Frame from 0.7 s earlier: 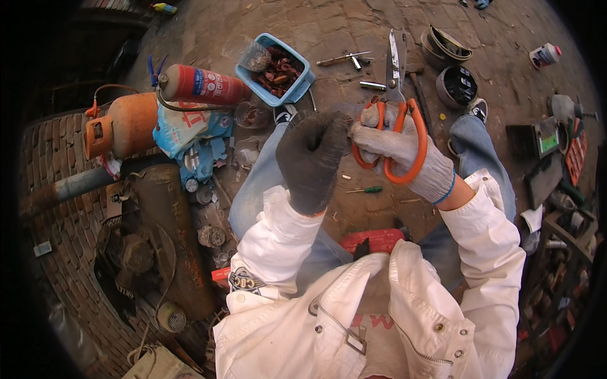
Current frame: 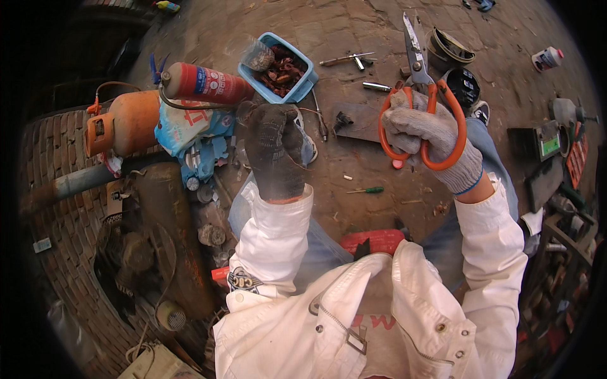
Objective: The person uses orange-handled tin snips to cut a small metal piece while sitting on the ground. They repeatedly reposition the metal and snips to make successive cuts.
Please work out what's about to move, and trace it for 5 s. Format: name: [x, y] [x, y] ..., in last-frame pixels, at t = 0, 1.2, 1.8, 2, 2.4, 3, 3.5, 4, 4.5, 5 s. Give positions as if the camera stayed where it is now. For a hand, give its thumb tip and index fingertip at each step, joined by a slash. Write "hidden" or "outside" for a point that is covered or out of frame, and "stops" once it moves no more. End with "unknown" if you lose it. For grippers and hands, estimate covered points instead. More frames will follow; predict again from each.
orange-handled tin snips: [421, 87] [404, 98] [403, 99] [411, 92] [424, 87] [404, 99] [406, 90] [427, 80] [399, 97] [388, 104]
small metal piece with thin copper wire: [303, 109] [347, 118] [350, 130] [356, 130] [358, 133] [367, 127] [365, 129] [379, 133] [368, 135] [363, 136]
left hand: [282, 112]/[287, 111] [333, 126]/[332, 112] [337, 136]/[335, 127] [341, 139]/[339, 130] [345, 140]/[345, 138] [354, 133]/[360, 134] [355, 133]/[355, 128] [362, 147]/[368, 138] [353, 141]/[360, 129] [363, 133]/[365, 123]
right hand: [393, 113]/[401, 124] [375, 138]/[384, 141] [368, 136]/[382, 139] [377, 128]/[388, 129] [383, 121]/[392, 120] [381, 123]/[395, 108] [391, 129]/[387, 133] [405, 127]/[394, 113] [379, 129]/[380, 133] [375, 142]/[379, 155]

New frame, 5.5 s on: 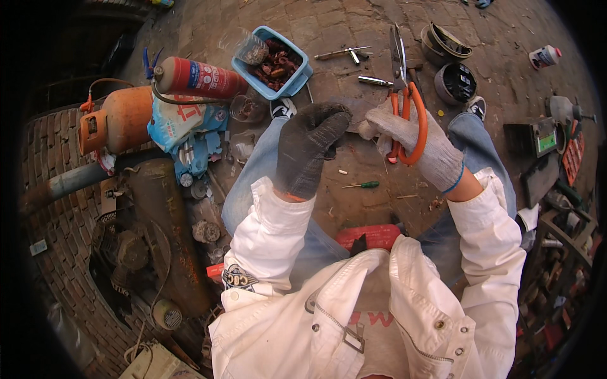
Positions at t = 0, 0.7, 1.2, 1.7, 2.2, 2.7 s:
orange-handled tin snips: [402, 89] [433, 79] [415, 89] [451, 83] [404, 93] [417, 88]
small metal piece with thin copper wire: [354, 131] [367, 98] [367, 111] [364, 110] [361, 109] hidden
left hand: [343, 119]/[342, 114] [353, 111]/[358, 113] [342, 115]/[354, 110] [305, 89]/[312, 88] [344, 107]/[353, 107] [359, 124]/[367, 115]
right hand: [370, 117]/[372, 125] [397, 87]/[396, 90] [388, 94]/[383, 102] [406, 82]/[411, 86] [368, 109]/[388, 98] [390, 111]/[388, 122]

